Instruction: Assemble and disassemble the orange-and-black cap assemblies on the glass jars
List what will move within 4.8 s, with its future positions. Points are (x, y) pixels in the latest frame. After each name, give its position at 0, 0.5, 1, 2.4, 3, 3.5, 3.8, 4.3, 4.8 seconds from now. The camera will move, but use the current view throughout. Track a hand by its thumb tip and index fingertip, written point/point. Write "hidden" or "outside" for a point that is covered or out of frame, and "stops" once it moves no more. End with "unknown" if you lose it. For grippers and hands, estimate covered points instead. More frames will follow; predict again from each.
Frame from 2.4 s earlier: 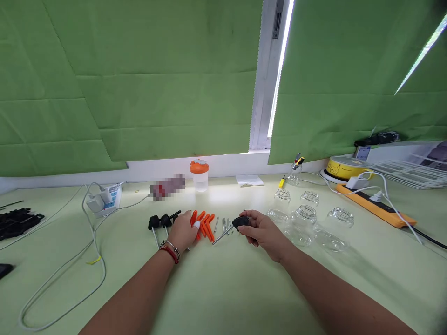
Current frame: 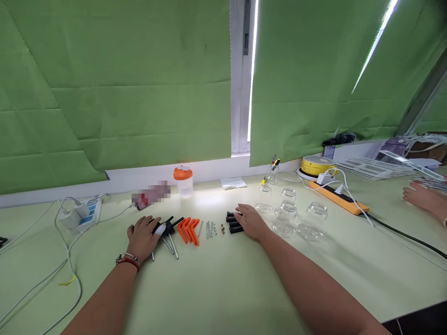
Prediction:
black pump cap with metal tube: (169, 227) (177, 226) (187, 226) (195, 228) (202, 229) hidden hidden hidden (189, 223)
black pump cap with metal tube: (159, 226) (167, 226) (178, 227) (175, 225) (176, 224) (176, 224) (176, 224) hidden hidden
orange plastic lever: (182, 230) (182, 230) (197, 229) (204, 228) hidden hidden hidden hidden hidden
left hand: (161, 225)/(161, 219) (171, 225)/(169, 218) (182, 226)/(181, 218) (179, 224)/(177, 215) (213, 247)/(208, 242) (217, 249)/(216, 237) (202, 238)/(201, 223) unknown
right hand: (237, 213)/(234, 210) (228, 224)/(229, 211) unknown

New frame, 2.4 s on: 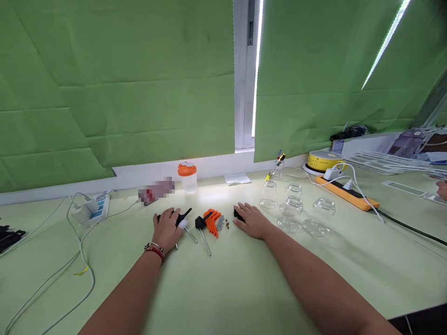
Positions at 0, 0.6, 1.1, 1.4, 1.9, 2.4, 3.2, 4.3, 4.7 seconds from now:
black pump cap with metal tube: (200, 223) (206, 224) hidden hidden hidden (194, 218) (191, 219) (189, 219) (191, 233)
left hand: (183, 219)/(181, 210) (217, 241)/(213, 237) (221, 244)/(220, 232) (207, 233)/(205, 218) unknown

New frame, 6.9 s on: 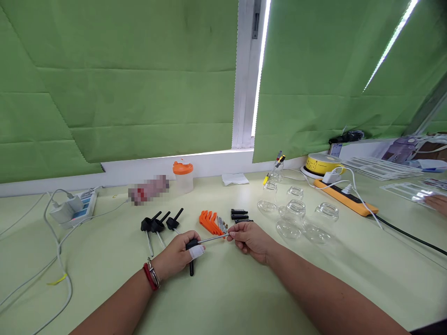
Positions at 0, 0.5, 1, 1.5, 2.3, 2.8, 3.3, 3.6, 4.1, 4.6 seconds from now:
right hand: (229, 233)/(230, 233) (228, 234)/(229, 234) (227, 233)/(230, 237) (226, 233)/(231, 239) (226, 230)/(228, 242) (246, 208)/(250, 224) (245, 228)/(244, 226) (246, 226)/(243, 226) (230, 234)/(231, 235) (227, 234)/(230, 241)

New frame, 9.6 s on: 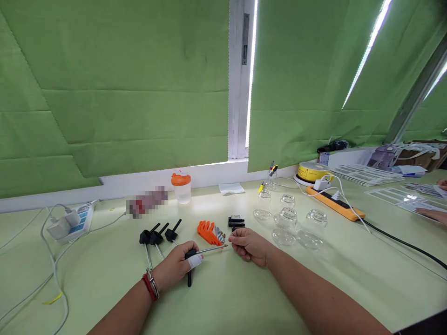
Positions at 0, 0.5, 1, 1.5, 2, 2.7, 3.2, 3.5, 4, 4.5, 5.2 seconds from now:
black pump cap with metal tube: (190, 255) (151, 227) (142, 236) (132, 245) (123, 253) stops
black pump cap with metal tube: (171, 234) (171, 234) (171, 234) (171, 234) (173, 235) (183, 255) (187, 259) (191, 268) (195, 261) (193, 255) (197, 260)
left hand: (204, 255)/(199, 259) (161, 226)/(160, 225) unknown
right hand: (229, 238)/(234, 241) (228, 241)/(231, 243) (229, 243)/(230, 245) (225, 246)/(225, 244) (225, 243)/(223, 241) (230, 236)/(223, 236) (230, 240)/(227, 239) (234, 243)/(231, 244) (234, 249)/(236, 251) (234, 252)/(232, 250) (230, 247)/(228, 245)

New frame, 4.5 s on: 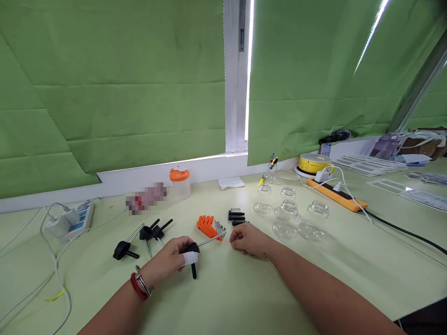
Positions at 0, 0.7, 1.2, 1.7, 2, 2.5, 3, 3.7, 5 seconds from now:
left hand: (199, 255)/(198, 255) (202, 255)/(203, 257) (205, 254)/(198, 262) (204, 250)/(197, 261) (204, 247)/(197, 261) stops
right hand: (234, 246)/(232, 244) (230, 241)/(228, 239) (230, 241)/(227, 240) (231, 241)/(229, 243) (231, 241)/(230, 244) (228, 239)/(232, 244) stops

